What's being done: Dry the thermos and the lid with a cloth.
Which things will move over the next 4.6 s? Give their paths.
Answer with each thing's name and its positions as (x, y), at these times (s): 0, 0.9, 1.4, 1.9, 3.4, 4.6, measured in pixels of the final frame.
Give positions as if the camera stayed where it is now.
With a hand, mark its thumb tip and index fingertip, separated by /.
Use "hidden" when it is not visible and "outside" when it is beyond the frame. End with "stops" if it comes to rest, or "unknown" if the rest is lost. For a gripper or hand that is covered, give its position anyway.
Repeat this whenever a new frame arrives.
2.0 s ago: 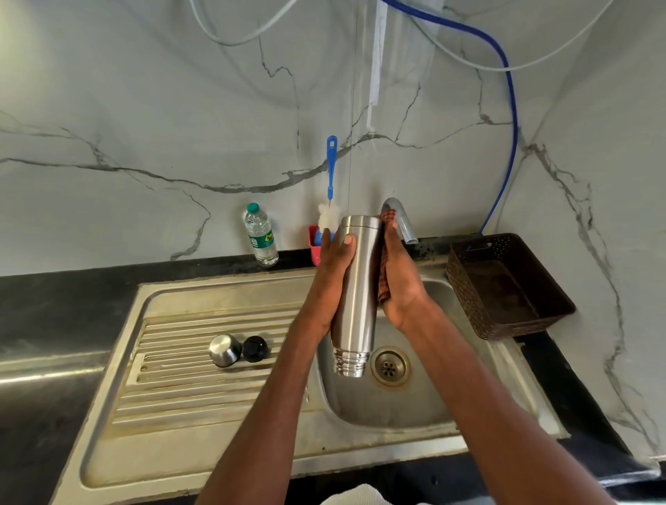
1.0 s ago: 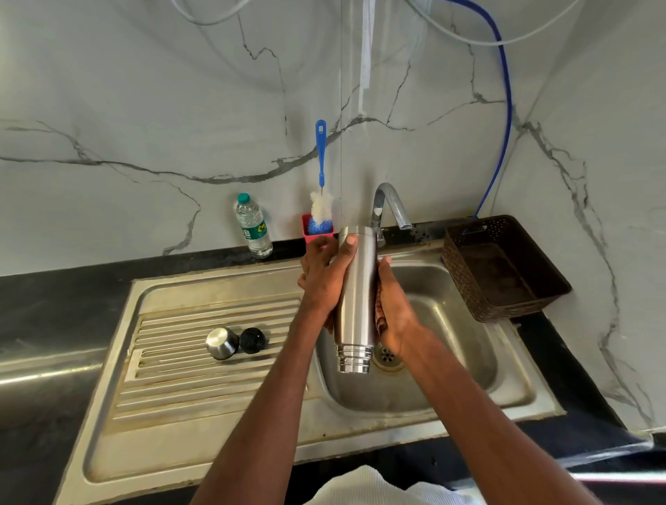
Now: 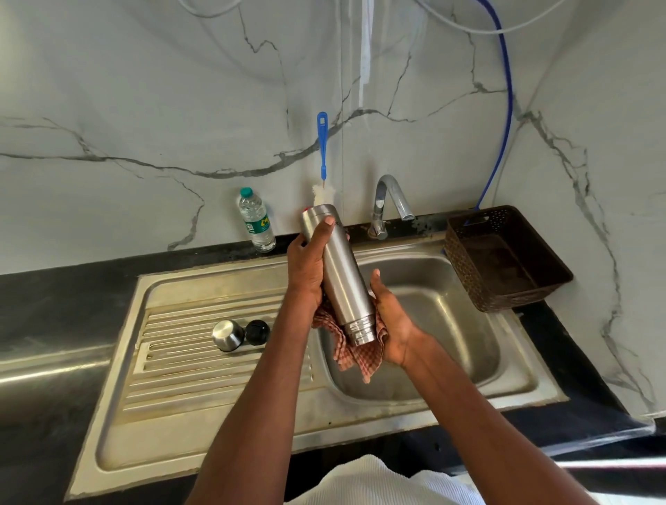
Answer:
stainless steel thermos: (339, 273) (318, 264) (322, 290) (327, 301) (358, 284) (321, 266)
red checkered cloth: (356, 349) (363, 333) (363, 266) (323, 253) (342, 337) (380, 341)
left hand: (335, 222)/(334, 232) (295, 220)/(289, 226) (272, 230)/(309, 246) (294, 233)/(325, 243) (346, 210)/(354, 231) (314, 227)/(324, 239)
right hand: (377, 269)/(335, 302) (356, 281)/(334, 314) (376, 248)/(358, 255) (314, 281)/(316, 242) (387, 264)/(337, 298) (357, 318)/(353, 324)

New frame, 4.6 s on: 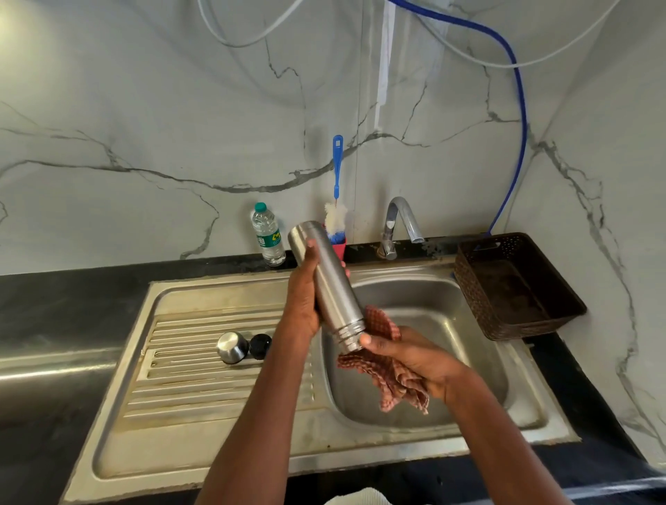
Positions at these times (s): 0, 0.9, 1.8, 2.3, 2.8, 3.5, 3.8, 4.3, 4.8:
stainless steel thermos: (329, 285) (343, 321) (349, 315) (353, 291) (364, 306) (368, 310) (366, 312) (327, 274) (334, 279)
red checkered cloth: (384, 367) (373, 243) (391, 271) (374, 304) (382, 296) (387, 308) (392, 323) (413, 334) (368, 268)
left hand: (324, 246)/(333, 258) (356, 263)/(364, 271) (373, 270)/(356, 269) (344, 226)/(353, 238) (367, 233)/(376, 239) (386, 236)/(379, 244) (380, 247)/(375, 253) (302, 252)/(285, 254) (317, 256)/(306, 264)
right hand: (361, 341)/(358, 346) (369, 236)/(367, 255) (381, 213)/(372, 254) (369, 261)/(356, 275) (393, 229)/(363, 247) (400, 242)/(358, 261) (394, 259)/(352, 285) (440, 293)/(381, 301) (344, 264)/(348, 269)

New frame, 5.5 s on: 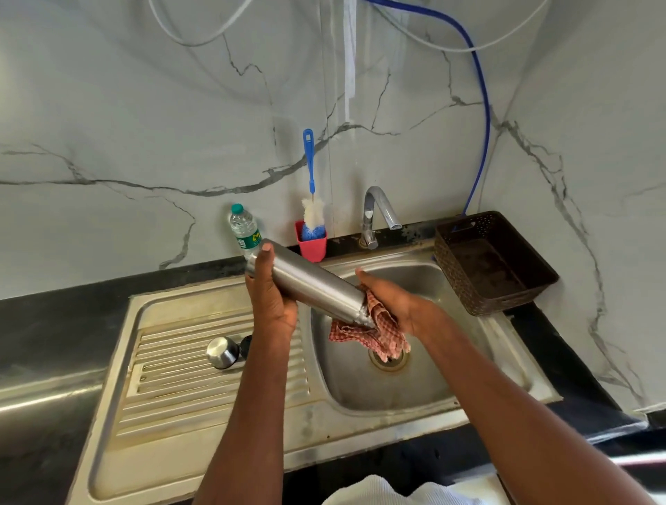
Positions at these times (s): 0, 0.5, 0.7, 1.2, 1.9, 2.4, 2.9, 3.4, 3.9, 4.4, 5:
stainless steel thermos: (312, 284) (322, 285) (328, 269) (362, 274) (344, 303) (311, 267) (314, 271) (326, 259) (339, 291) (355, 310) (222, 353)
red checkered cloth: (375, 330) (379, 322) (368, 296) (373, 289) (363, 309) (345, 316) (353, 319) (351, 322) (400, 293) (429, 281) (288, 340)
left hand: (278, 246)/(270, 244) (289, 251)/(276, 265) (288, 254)/(281, 260) (362, 317)/(341, 315) (333, 248)/(327, 247) (270, 236)/(268, 241) (282, 229)/(274, 235) (296, 219)/(286, 221) (332, 240)/(310, 245) (358, 264)/(335, 265) (233, 318)/(180, 309)
right hand: (356, 272)/(345, 303) (381, 257)/(372, 287) (392, 256)/(357, 270) (379, 250)/(358, 263) (354, 260)/(335, 291) (381, 276)/(349, 290) (379, 280)/(352, 298) (374, 284)/(346, 296) (404, 266)/(408, 274) (436, 263)/(437, 264) (283, 322)/(282, 321)

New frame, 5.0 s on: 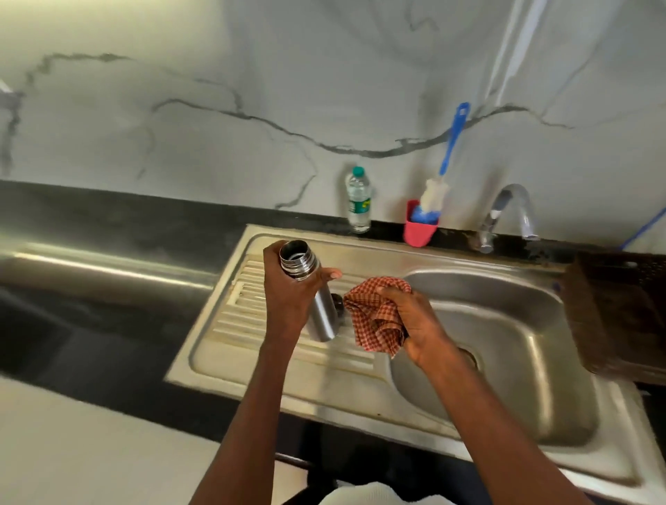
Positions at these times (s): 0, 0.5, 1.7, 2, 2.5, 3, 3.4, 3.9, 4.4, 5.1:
stainless steel thermos: (316, 300) (246, 294) (245, 301) stops
red checkered cloth: (377, 312) (306, 307) (363, 299) (374, 301) (421, 278) (439, 286) (451, 306) (445, 274) (470, 282) (475, 302)
steel cup lid with black lining: (313, 299) (313, 299) (313, 299) (315, 293) (364, 256) (419, 276) (423, 267) (427, 260) (431, 268) (468, 276)
left hand: (338, 274)/(296, 249) (268, 274)/(230, 253) (313, 292)/(310, 265) (319, 298)/(311, 281) (357, 243)/(369, 251) (423, 251)/(429, 264) (425, 244)/(424, 260) (423, 234)/(447, 255) (434, 248)/(435, 249) (468, 271)/(464, 271)
right hand: (378, 294)/(376, 293) (307, 291)/(304, 289) (368, 281)/(370, 278) (379, 285)/(379, 283) (428, 272)/(422, 263) (439, 300)/(428, 295) (453, 293)/(447, 286) (450, 289)/(443, 249) (475, 275)/(469, 263) (485, 279)/(480, 273)

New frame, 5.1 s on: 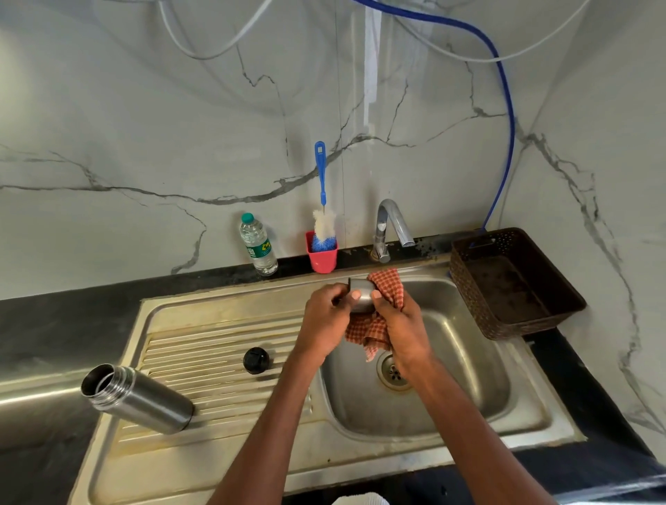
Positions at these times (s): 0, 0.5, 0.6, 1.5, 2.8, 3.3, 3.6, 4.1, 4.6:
red checkered cloth: (375, 317) (350, 287) (364, 332) (385, 328) (376, 333) (373, 273) (368, 335) (364, 293) (358, 276)
steel cup lid with black lining: (361, 295) (338, 298) (343, 294) (381, 296) (361, 317) (360, 303) (360, 294) (346, 293) (350, 289)
left hand: (360, 289)/(358, 290) (330, 264)/(362, 287) (326, 271)/(363, 291) (371, 269)/(387, 303) (335, 293)/(382, 305) (341, 291)/(376, 300) (314, 285)/(366, 278) (299, 273)/(357, 279) (309, 258)/(364, 259)
right hand: (376, 293)/(371, 288) (343, 301)/(347, 270) (355, 267)/(349, 273) (405, 266)/(380, 281) (368, 271)/(356, 296) (357, 280)/(345, 274) (371, 266)/(345, 286) (361, 276)/(352, 279) (349, 283)/(350, 264)

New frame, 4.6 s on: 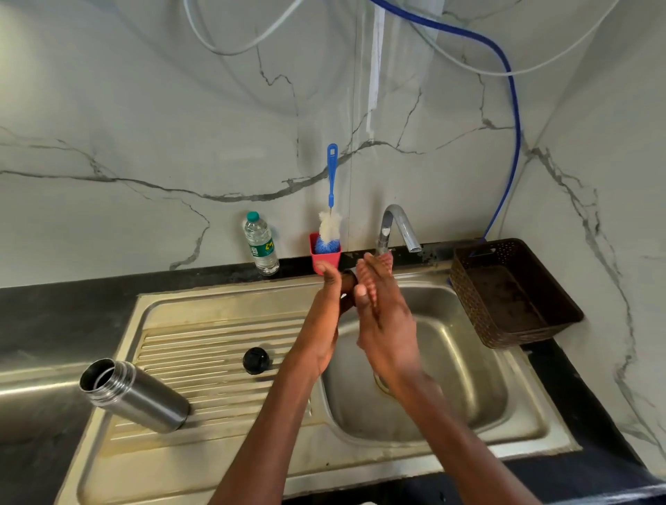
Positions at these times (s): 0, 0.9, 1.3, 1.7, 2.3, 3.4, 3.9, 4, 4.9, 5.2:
red checkered cloth: (369, 279) (378, 327) (374, 268) (358, 317) (369, 305) (346, 356) (283, 399) (282, 396) (345, 361) (365, 341)
steel cup lid with black lining: (360, 292) (366, 287) (366, 315) (358, 274) (357, 281) (293, 363) (220, 406) (218, 405) stops
black thermos stopper: (256, 361) (256, 361) (256, 361) (256, 361) (256, 361) (256, 361) (256, 361) (256, 361) (277, 329) (297, 320)
left hand: (324, 259)/(376, 262) (383, 309)/(388, 302) (322, 290)/(372, 310) (342, 267)/(371, 273) (331, 263)/(375, 271) (299, 346)/(296, 363) (235, 421)/(227, 415) (239, 418)/(229, 407) (275, 328)/(267, 321) (291, 309)/(298, 304)
right hand: (360, 286)/(360, 267) (386, 295)/(358, 306) (375, 263)/(366, 285) (382, 273)/(352, 279) (385, 269)/(367, 269) (356, 315)/(340, 329) (278, 361)/(271, 375) (278, 357)/(271, 370) (340, 348)/(344, 342) (363, 331)/(362, 326)

